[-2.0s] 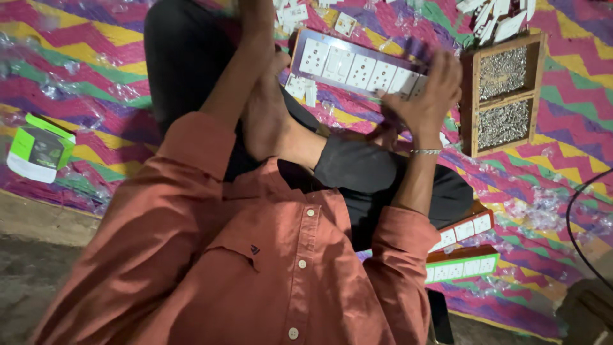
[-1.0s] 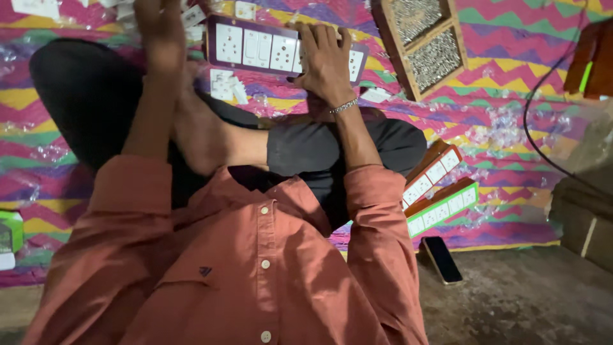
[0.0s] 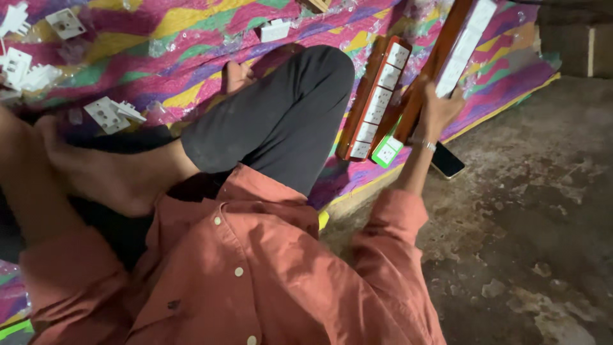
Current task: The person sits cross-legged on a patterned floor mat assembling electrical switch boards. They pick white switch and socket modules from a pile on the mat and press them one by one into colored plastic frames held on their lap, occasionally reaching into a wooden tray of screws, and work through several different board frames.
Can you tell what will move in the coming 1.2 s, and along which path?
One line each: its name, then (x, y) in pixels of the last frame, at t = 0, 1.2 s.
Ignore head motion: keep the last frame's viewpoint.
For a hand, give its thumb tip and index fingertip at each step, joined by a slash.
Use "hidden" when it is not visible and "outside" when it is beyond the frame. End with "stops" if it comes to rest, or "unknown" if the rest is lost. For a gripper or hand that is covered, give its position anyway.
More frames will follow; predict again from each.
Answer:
purple-faced switch board with white modules: (452, 59) (412, 88)
left hand: outside/(19, 59) outside
right hand: (429, 78)/(441, 77) (407, 56)/(430, 51)

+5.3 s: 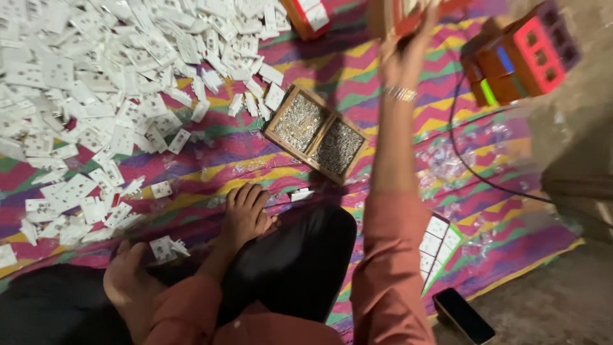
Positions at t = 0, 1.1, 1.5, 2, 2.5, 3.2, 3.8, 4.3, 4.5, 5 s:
red slotted switch board frame: (421, 13) (216, 174) (202, 196) (213, 191) (209, 194) (219, 202) (228, 230) (225, 231) (227, 238) (242, 227)
long wooden switch board base box: (388, 15) (221, 175) (200, 179) (208, 172) (212, 184) (216, 190) stops
white socket module: hidden hidden hidden hidden hidden hidden (110, 147) (150, 160) (193, 232) (203, 240)
left hand: (273, 216)/(268, 194) (164, 201)/(167, 193) (155, 215)/(141, 190) (158, 217)/(139, 191) (167, 214)/(150, 192) (162, 208)/(139, 185) (206, 231)/(207, 211) (180, 217)/(205, 203) (183, 214)/(208, 208) (204, 226)/(205, 214)
right hand: outside (292, 152)/(284, 162) (261, 146)/(267, 132) (287, 152)/(296, 128) (255, 164)/(284, 139) outside (104, 165)/(74, 126) (161, 181)/(133, 145) (210, 247)/(180, 219) (252, 191)/(251, 166)

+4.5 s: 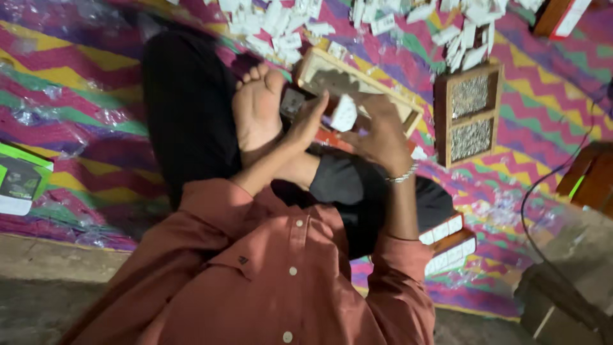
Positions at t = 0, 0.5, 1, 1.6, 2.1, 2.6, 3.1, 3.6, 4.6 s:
red slotted switch board frame: (340, 137) (359, 137) (356, 138) (360, 138) (371, 140) (372, 135) (374, 132) (358, 136) (332, 71)
white socket module: (344, 113) (322, 122) (318, 123) (326, 123) (330, 125) (334, 122) (334, 118) (326, 124) (284, 67)
left hand: (332, 89)/(340, 100) (337, 113)/(339, 103) (329, 114)/(330, 104) (334, 114)/(340, 100) (337, 119)/(344, 106) (344, 114)/(349, 99) (343, 114)/(347, 99) (335, 117)/(334, 109) (287, 55)/(296, 45)
right hand: (340, 135)/(349, 95) (398, 119)/(419, 99) (466, 127)/(470, 127) (409, 121)/(413, 120) (337, 125)/(342, 116) (335, 116)/(347, 107) (343, 112)/(348, 107) (387, 117)/(396, 105) (486, 139)/(520, 137)

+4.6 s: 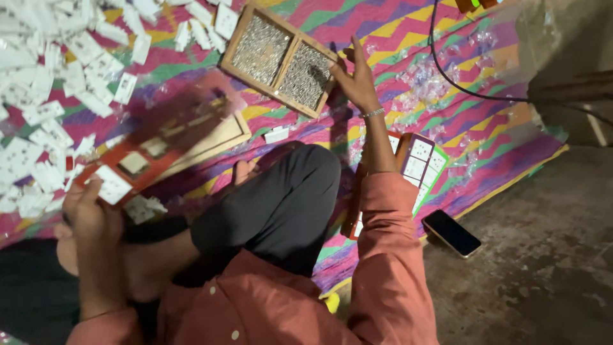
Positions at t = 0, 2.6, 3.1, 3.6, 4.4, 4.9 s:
red slotted switch board frame: (158, 142) hidden hidden (144, 134) stops
white socket module: (111, 184) hidden hidden (120, 160) stops
pile of white switch and socket modules: (43, 77) (43, 77) (43, 77) (43, 77) (43, 77) outside
right hand: (324, 56)/(353, 20) (509, 53)/(481, 44) (524, 40)/(490, 30) (489, 3)/outside (285, 70)/(291, 40) (283, 68)/(293, 39)

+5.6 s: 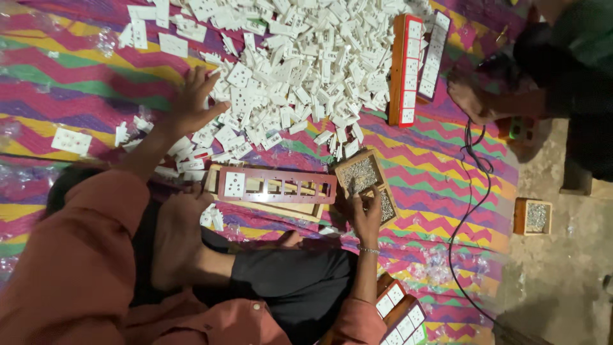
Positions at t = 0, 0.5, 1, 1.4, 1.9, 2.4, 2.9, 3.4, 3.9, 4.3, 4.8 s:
pile of white switch and socket modules: (302, 62) (314, 62) (315, 44) (316, 27) (308, 33) (303, 30) (331, 52) (328, 71) (328, 71) (328, 84) (302, 144)
left hand: (232, 107)/(221, 71) (184, 72)/(139, 38) unknown
right hand: (356, 196)/(373, 184) (358, 198)/(372, 187) (365, 198)/(377, 185) (365, 198)/(375, 185) (372, 203)/(380, 193) (261, 137)/(264, 124) (347, 201)/(346, 193) (331, 198)/(334, 190) (320, 197)/(324, 190) (317, 198)/(321, 191) (326, 199)/(328, 193)

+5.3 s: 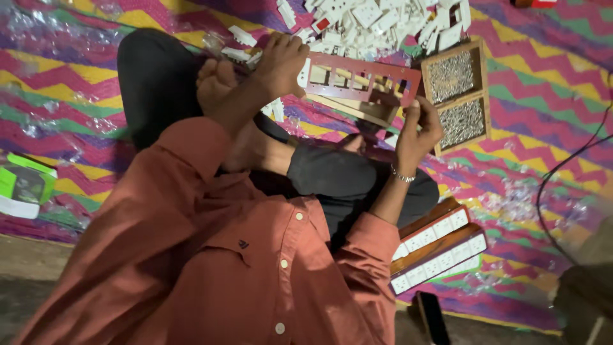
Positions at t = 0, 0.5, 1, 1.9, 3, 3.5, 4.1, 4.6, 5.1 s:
white socket module: (303, 73) (293, 65) (298, 81) (299, 83) (306, 135) (302, 135) (327, 133) (345, 122) (341, 107)
left hand: (305, 97)/(310, 45) (304, 82)/(306, 42) (306, 75)/(312, 46) (313, 70)/(317, 50) unknown
right hand: (415, 102)/(415, 97) (365, 99)/(369, 94) (367, 99)/(371, 94) (367, 102)/(370, 97) (310, 141)/(317, 124) (295, 139)/(318, 107) (319, 136)/(322, 118) (348, 117)/(347, 121) (338, 114)/(342, 98)

